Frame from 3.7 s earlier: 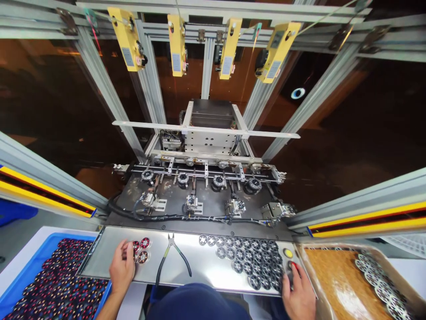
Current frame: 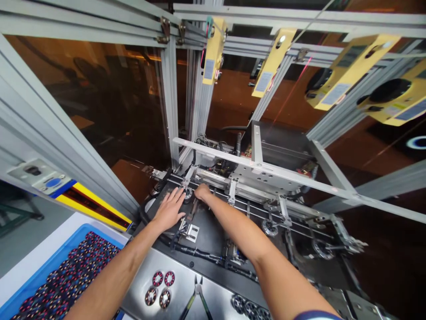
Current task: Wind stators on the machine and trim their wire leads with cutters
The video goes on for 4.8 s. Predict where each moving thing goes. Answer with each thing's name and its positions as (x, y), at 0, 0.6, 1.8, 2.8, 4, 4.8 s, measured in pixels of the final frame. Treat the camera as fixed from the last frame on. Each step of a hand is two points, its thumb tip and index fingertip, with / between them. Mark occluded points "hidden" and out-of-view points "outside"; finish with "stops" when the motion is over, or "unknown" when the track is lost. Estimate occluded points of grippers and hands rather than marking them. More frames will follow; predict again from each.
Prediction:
left hand: (186, 210)/(188, 195) (186, 211)/(189, 197) (226, 229)/(229, 213) (221, 232)/(228, 216) (271, 256)/(276, 236) (316, 273)/(319, 260)
right hand: (191, 185)/(194, 182) (188, 188)/(190, 185) (226, 205)/(228, 203) (269, 228)/(268, 227) (271, 218)/(272, 214) (341, 263)/(339, 258)

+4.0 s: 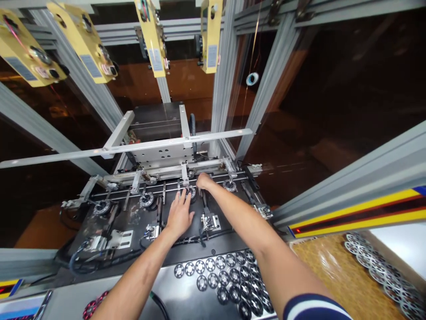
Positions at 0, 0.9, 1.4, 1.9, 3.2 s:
left hand: (193, 211)/(193, 194) (215, 204)/(218, 194) (231, 205)/(235, 192) (230, 207)/(234, 193) (226, 208)/(234, 190)
right hand: (191, 181)/(194, 178) (232, 186)/(233, 184) (231, 179)/(233, 176) (236, 177)/(239, 175) (237, 181)/(239, 181)

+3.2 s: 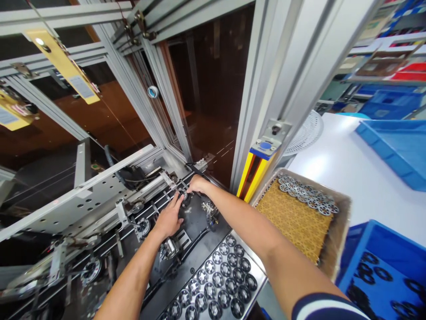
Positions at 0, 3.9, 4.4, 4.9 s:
left hand: (185, 217)/(185, 196) outside outside unknown

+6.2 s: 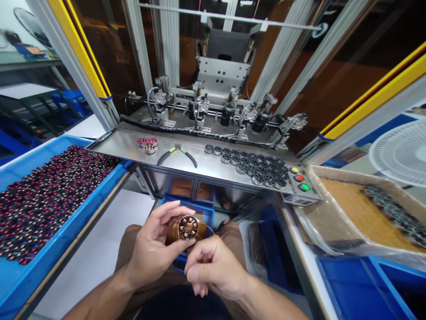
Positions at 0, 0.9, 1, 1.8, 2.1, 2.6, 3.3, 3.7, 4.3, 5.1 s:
copper-wound stator: (188, 228) (192, 239) (194, 240) (190, 231) (194, 242) (195, 246) (194, 246) (190, 239) (193, 245) (192, 245)
left hand: (191, 236)/(179, 203) (192, 248)/(183, 210) (191, 249)/(185, 214) (195, 256)/(196, 216) (198, 251)/(195, 225) (196, 251)/(198, 232) (198, 254)/(198, 231) (197, 248)/(196, 224) (198, 252)/(199, 229) (199, 251)/(200, 226)
right hand: (184, 282)/(184, 277) (205, 260)/(209, 256) (207, 258)/(212, 245) (209, 238)/(212, 248) (207, 246)/(208, 242) (206, 249)/(211, 234) (215, 234)/(216, 245) (209, 248)/(211, 245) (212, 244)/(213, 253) (212, 253)/(211, 256)

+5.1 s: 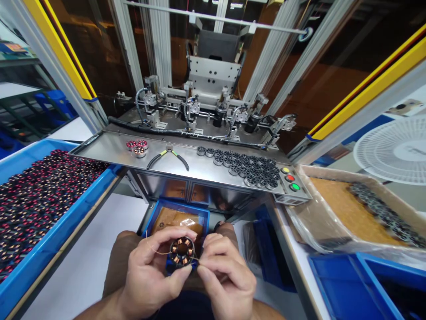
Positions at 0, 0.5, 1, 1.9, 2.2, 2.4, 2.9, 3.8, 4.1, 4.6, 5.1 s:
copper-wound stator: (182, 252) (187, 254) (192, 255) (193, 243) (196, 240) (196, 245) (201, 252) (199, 252) (198, 256) (200, 264) (201, 257)
left hand: (188, 260)/(187, 235) (194, 276)/(197, 241) (197, 282)/(197, 241) (186, 256)/(197, 234) (181, 255)/(197, 232) (181, 263)/(186, 258) (196, 264)/(204, 251) (197, 265)/(200, 240) (190, 264)/(199, 248) (194, 253)/(209, 266) (199, 265)/(208, 252)
right hand: (201, 262)/(198, 267) (203, 281)/(202, 253) (208, 271)/(203, 270) (209, 246)/(205, 255) (214, 245)/(208, 255) (213, 241)/(210, 254) (216, 256)/(212, 261) (208, 241)/(208, 258) (206, 242)/(206, 257) (217, 269)/(210, 271) (209, 282)/(218, 247)

